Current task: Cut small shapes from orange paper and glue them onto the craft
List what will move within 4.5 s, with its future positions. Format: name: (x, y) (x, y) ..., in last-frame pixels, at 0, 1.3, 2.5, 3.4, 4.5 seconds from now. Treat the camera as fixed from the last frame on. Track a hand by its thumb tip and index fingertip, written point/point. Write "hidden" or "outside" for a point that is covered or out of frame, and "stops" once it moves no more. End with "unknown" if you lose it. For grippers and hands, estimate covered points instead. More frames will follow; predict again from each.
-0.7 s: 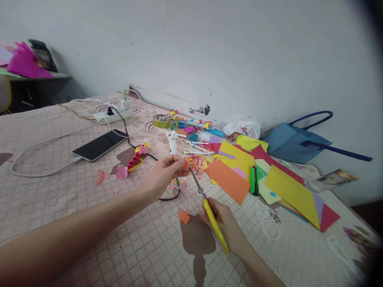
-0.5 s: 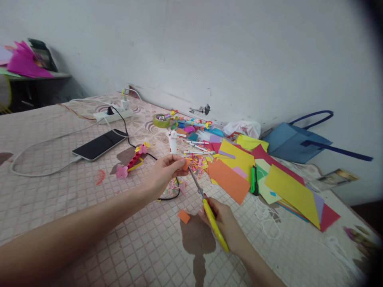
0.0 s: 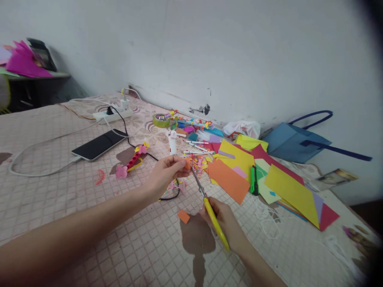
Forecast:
left hand: (188, 162)/(186, 165) (191, 165)/(188, 168) stops

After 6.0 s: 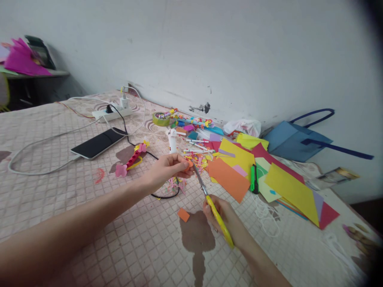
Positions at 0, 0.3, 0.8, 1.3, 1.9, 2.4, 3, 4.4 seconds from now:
yellow and red scissors: (211, 205) (211, 205) (211, 204) (213, 199) (220, 194) (222, 190) (220, 191) (213, 201)
small orange paper piece: (189, 167) (188, 166) (188, 166) (191, 169) (197, 188) (196, 188) (199, 195) (186, 168)
left hand: (192, 164)/(187, 167) (192, 164)/(187, 167) (190, 162)/(186, 165) (193, 166)/(188, 170) (200, 187)/(197, 186) (199, 189)/(196, 190) (203, 195)/(195, 195) (195, 171)/(190, 174)
right hand: (200, 205)/(206, 213) (201, 205)/(207, 214) (200, 207)/(210, 214) (208, 199)/(205, 211) (207, 196)/(208, 206) (214, 189)/(208, 197) (205, 197)/(203, 195) (205, 202)/(204, 210)

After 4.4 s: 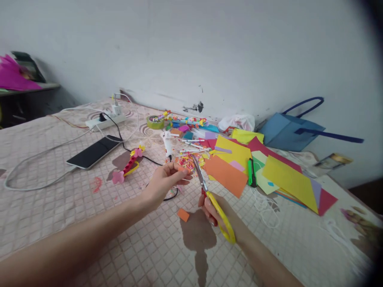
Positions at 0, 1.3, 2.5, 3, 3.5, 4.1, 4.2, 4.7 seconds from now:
yellow and red scissors: (211, 199) (209, 203) (209, 204) (209, 203) (218, 193) (218, 191) (219, 192) (223, 188)
small orange paper piece: (181, 169) (182, 168) (182, 167) (182, 167) (194, 194) (198, 198) stops
left hand: (190, 171)/(185, 174) (187, 168)/(183, 171) (187, 168)/(182, 170) (187, 168)/(182, 170) (201, 197)/(194, 196) (202, 207)/(197, 198) (203, 201)/(198, 200) (199, 202)/(197, 193)
right hand: (202, 200)/(202, 209) (198, 207)/(207, 212) (198, 208)/(208, 214) (197, 207)/(208, 213) (201, 199)/(202, 195) (201, 200)/(204, 194) (202, 200)/(204, 194) (204, 195)/(207, 193)

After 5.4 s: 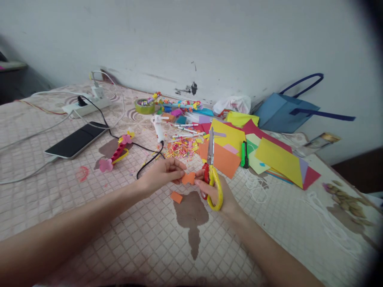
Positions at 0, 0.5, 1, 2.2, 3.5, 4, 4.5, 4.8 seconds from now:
yellow and red scissors: (212, 171) (211, 172) (212, 171) (209, 174) (203, 181) (201, 186) (202, 180) (212, 173)
small orange paper piece: (189, 179) (188, 180) (185, 174) (190, 183) (176, 155) (171, 150) (173, 154) (187, 176)
left hand: (187, 173)/(185, 171) (189, 176)/(185, 172) (185, 173)/(183, 168) (190, 187)/(191, 181) (181, 156)/(177, 159) (178, 153)/(174, 156) (180, 157)/(176, 160) (191, 181)/(184, 182)
right hand: (195, 181)/(195, 178) (195, 181)/(195, 179) (196, 177)/(197, 176) (193, 184)/(193, 180) (194, 182)/(195, 191) (190, 188)/(201, 196) (193, 182)/(197, 190) (193, 181)/(194, 173)

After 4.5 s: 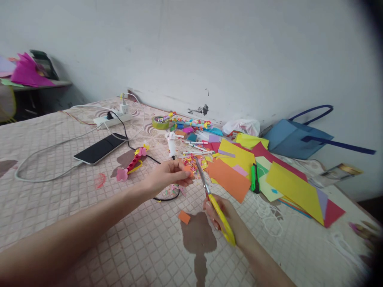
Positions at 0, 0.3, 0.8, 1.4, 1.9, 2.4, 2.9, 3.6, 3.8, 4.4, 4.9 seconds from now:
yellow and red scissors: (213, 201) (223, 194) (217, 197) (221, 193) (221, 194) (221, 191) (221, 192) (219, 194) (219, 194) (215, 200) (209, 209)
small orange paper piece: (189, 171) (198, 195) (203, 200) (198, 201) (160, 160) (157, 161) stops
small orange paper piece: (184, 217) (184, 217) (184, 217) (184, 217) (184, 217) (184, 217) (193, 208) (196, 200) (198, 200) (192, 179) (188, 169)
left hand: (194, 175)/(189, 177) (202, 200)/(195, 200) (206, 199)/(199, 201) (198, 200)/(195, 193) (158, 160)/(163, 162) (173, 164)/(176, 163) (194, 207)/(190, 207) (201, 207)/(193, 209) (203, 203)/(194, 207) (195, 176)/(190, 182) (192, 168)/(187, 175)
right hand: (204, 201)/(207, 211) (204, 200)/(205, 192) (201, 204)/(204, 197) (202, 198)/(205, 198) (205, 197)/(206, 197) (206, 197)/(207, 196) (206, 197)/(205, 198) (201, 203)/(203, 198) (201, 203)/(203, 199) (208, 198)/(202, 206) (196, 207)/(203, 218)

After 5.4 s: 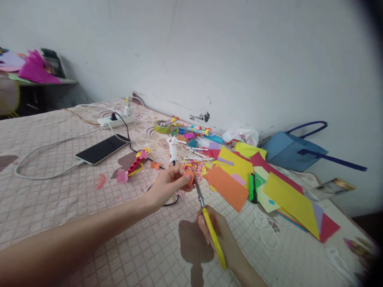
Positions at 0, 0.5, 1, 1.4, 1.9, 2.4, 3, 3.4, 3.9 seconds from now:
right hand: (194, 217)/(201, 227) (196, 217)/(200, 224) (195, 217)/(200, 225) (195, 216)/(200, 224) (197, 218)/(202, 225) (195, 218)/(202, 226) (198, 216)/(201, 229) (202, 216)/(198, 226) (203, 211)/(199, 220)

